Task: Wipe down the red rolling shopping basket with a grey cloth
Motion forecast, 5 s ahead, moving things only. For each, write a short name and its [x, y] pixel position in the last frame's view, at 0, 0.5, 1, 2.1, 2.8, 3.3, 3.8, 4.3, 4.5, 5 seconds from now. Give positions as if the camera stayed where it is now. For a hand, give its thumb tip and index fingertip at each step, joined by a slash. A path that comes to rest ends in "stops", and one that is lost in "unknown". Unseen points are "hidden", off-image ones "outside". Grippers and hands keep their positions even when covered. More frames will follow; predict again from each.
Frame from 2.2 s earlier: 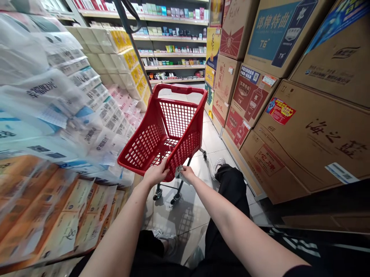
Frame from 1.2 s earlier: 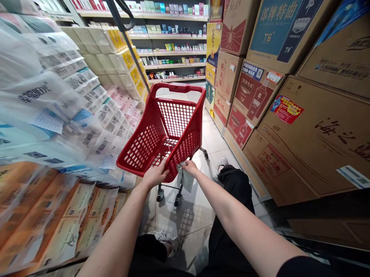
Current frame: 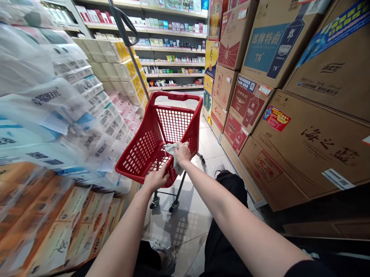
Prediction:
red rolling shopping basket: hidden [166, 139] [168, 136] [166, 134] [166, 136] [167, 137] [166, 137] [162, 135] [160, 135] [158, 135]
grey cloth: [174, 155] [173, 151] [180, 148] [193, 139] [191, 148] [197, 146] [196, 151] [193, 148] [192, 155] [187, 151]
right hand: [175, 146]/[176, 145] [170, 152]/[176, 149] [181, 147]/[180, 147] [190, 142]/[188, 142] [188, 153]/[188, 150] [194, 150]/[193, 149] [191, 157]/[191, 154] [189, 153]/[189, 148] [191, 158]/[190, 148] [186, 151]/[188, 150]

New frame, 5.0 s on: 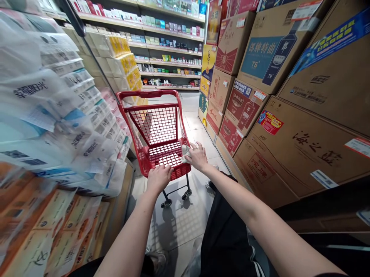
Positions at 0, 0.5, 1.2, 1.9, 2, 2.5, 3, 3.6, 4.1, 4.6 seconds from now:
red rolling shopping basket: [156, 135] [155, 134] [156, 130] [161, 131] [162, 130] [163, 130] [162, 131] [161, 127] [153, 126] [153, 126]
grey cloth: [186, 152] [184, 159] [178, 162] [180, 160] [179, 160] [188, 157] [192, 156] [184, 158] [189, 151] [186, 173]
left hand: [173, 168]/[170, 171] [173, 167]/[170, 169] [173, 168]/[168, 169] [178, 174]/[175, 158] [177, 175]/[175, 159] [173, 170]/[172, 170] [174, 171]/[173, 171] [170, 168]/[170, 167] stops
right hand: [185, 152]/[186, 150] [178, 167]/[180, 160] [174, 159]/[178, 160] [178, 158]/[181, 161] [176, 160]/[179, 162] [188, 152]/[190, 155] [187, 154]/[190, 155] [181, 160]/[183, 154] [193, 152]/[189, 150] [189, 170]/[187, 170]

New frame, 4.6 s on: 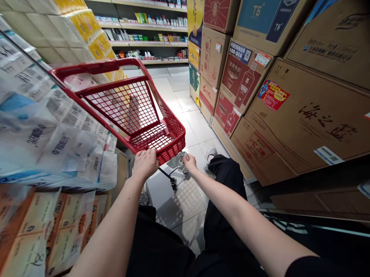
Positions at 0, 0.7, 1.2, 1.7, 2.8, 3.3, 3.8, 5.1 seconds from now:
grey cloth: [179, 162] [178, 160] hidden hidden [181, 150] [179, 150] [177, 153] [174, 151]

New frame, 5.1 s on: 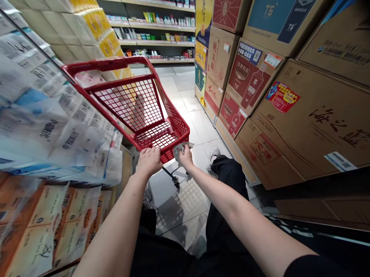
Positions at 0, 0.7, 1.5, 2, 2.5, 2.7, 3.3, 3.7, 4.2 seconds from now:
red rolling shopping basket: [135, 110] [133, 112] [136, 112] [137, 109] [141, 108] [140, 109] [141, 112] [143, 112] [145, 114]
grey cloth: [180, 150] [170, 145] [175, 143] [167, 152] [170, 152] [171, 151] [201, 130] [187, 133] [170, 147]
left hand: [159, 159]/[160, 154] [157, 161]/[160, 156] [160, 161]/[161, 157] [161, 162]/[162, 157] [161, 161]/[164, 156] [160, 160]/[163, 157] [160, 161]/[163, 157] [162, 161]/[164, 155] [165, 163]/[167, 155]
right hand: [179, 148]/[180, 146] [171, 147]/[165, 146] [173, 155]/[169, 141] [171, 163]/[165, 162] [176, 161]/[168, 160] [175, 161]/[169, 158] [203, 135]/[198, 131] [187, 139]/[183, 138] [170, 146]/[172, 147]

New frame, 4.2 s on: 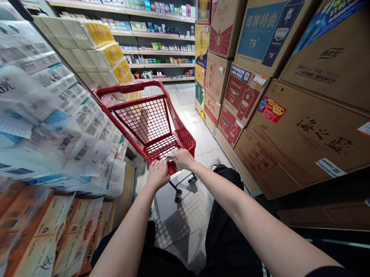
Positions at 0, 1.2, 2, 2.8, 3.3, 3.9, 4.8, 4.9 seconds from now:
red rolling shopping basket: [150, 128] [154, 127] [147, 132] [147, 129] [151, 128] [149, 133] [143, 139] [142, 140]
grey cloth: [171, 157] [190, 147] [193, 152] [191, 150] [194, 145] [200, 141] [207, 135] [209, 136]
left hand: [167, 172]/[168, 164] [176, 161]/[175, 162] [181, 160]/[180, 160] [185, 157]/[184, 158] [188, 157]/[186, 157] [192, 154]/[192, 150] [188, 149]/[183, 149] [188, 149]/[183, 149]
right hand: [171, 156]/[173, 156] [189, 145]/[192, 148] [195, 152]/[192, 149] [195, 151]/[194, 149] [198, 146]/[198, 143] [203, 142]/[202, 139] [210, 136]/[211, 133] [215, 134]/[214, 134]

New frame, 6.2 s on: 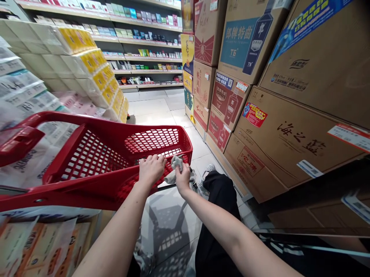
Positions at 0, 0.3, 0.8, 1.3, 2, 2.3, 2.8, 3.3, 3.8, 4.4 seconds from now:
red rolling shopping basket: [107, 161] [107, 160] [109, 158] [107, 160] [93, 168] [92, 168] [94, 168] [97, 167] [100, 165] [108, 162]
grey cloth: [175, 168] [188, 160] [185, 161] [183, 163] [178, 155] [144, 166] [176, 153] [159, 156] [170, 151] [169, 158]
left hand: [166, 160]/[162, 160] [166, 160]/[162, 161] [165, 160]/[163, 160] [163, 160]/[163, 156] [111, 175]/[104, 179] [109, 178]/[105, 181] [116, 175]/[112, 178] [121, 173]/[117, 176] [109, 176]/[103, 179] [120, 171]/[113, 174]
right hand: [180, 165]/[178, 163] [193, 160]/[194, 155] unknown

